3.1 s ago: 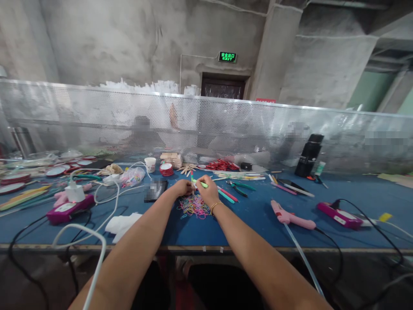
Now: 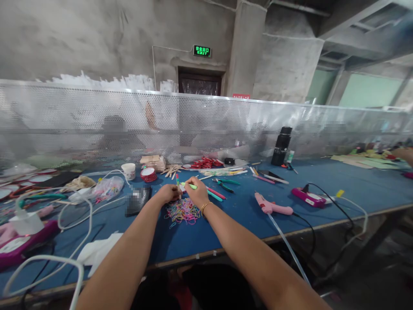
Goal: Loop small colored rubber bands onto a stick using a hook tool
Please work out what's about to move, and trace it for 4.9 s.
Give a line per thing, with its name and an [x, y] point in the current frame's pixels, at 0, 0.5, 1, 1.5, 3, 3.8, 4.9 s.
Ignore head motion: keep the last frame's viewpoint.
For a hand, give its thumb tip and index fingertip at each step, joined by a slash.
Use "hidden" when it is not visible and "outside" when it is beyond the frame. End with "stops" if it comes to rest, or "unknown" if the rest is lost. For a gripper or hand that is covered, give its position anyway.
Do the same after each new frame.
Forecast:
left hand: [186, 195]/[179, 195] [185, 194]/[180, 195] [186, 194]/[179, 195] [185, 194]/[179, 195] [186, 192]/[180, 193] [182, 194]/[181, 197] [149, 195]/[143, 188]

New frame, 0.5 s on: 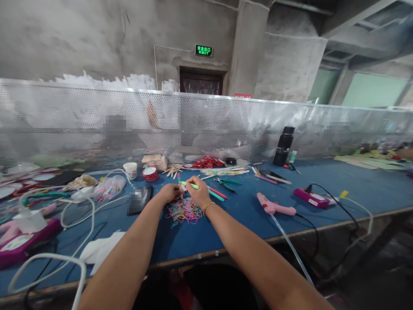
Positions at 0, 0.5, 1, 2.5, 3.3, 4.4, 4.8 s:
left hand: [187, 193]/[181, 194] [188, 194]/[181, 194] [187, 193]/[181, 194] [188, 191]/[182, 192] [183, 194]/[183, 196] [150, 194]/[144, 187] [152, 194]/[142, 186]
right hand: [188, 184]/[187, 186] [188, 184]/[187, 186] [188, 184]/[187, 187] [188, 183]/[187, 185] [192, 180]/[190, 179] [186, 182]/[186, 178] [187, 182]/[186, 178]

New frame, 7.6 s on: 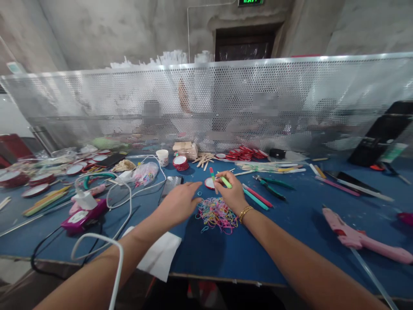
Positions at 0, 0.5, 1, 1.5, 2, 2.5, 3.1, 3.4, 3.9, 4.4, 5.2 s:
light green hook tool: [225, 182] [230, 178] [237, 179] [230, 182] stops
left hand: [199, 197]/[202, 184] [219, 187]/[220, 187] [220, 183]/[216, 185] [219, 187]/[216, 192] [221, 189]/[215, 194] [218, 189]/[215, 194] stops
right hand: [215, 182]/[217, 178] [218, 179]/[223, 175] [228, 170]/[222, 173] [221, 178]/[222, 181] [220, 180]/[221, 183] [220, 180]/[221, 183] [219, 181]/[221, 184] [220, 181]/[222, 184] stops

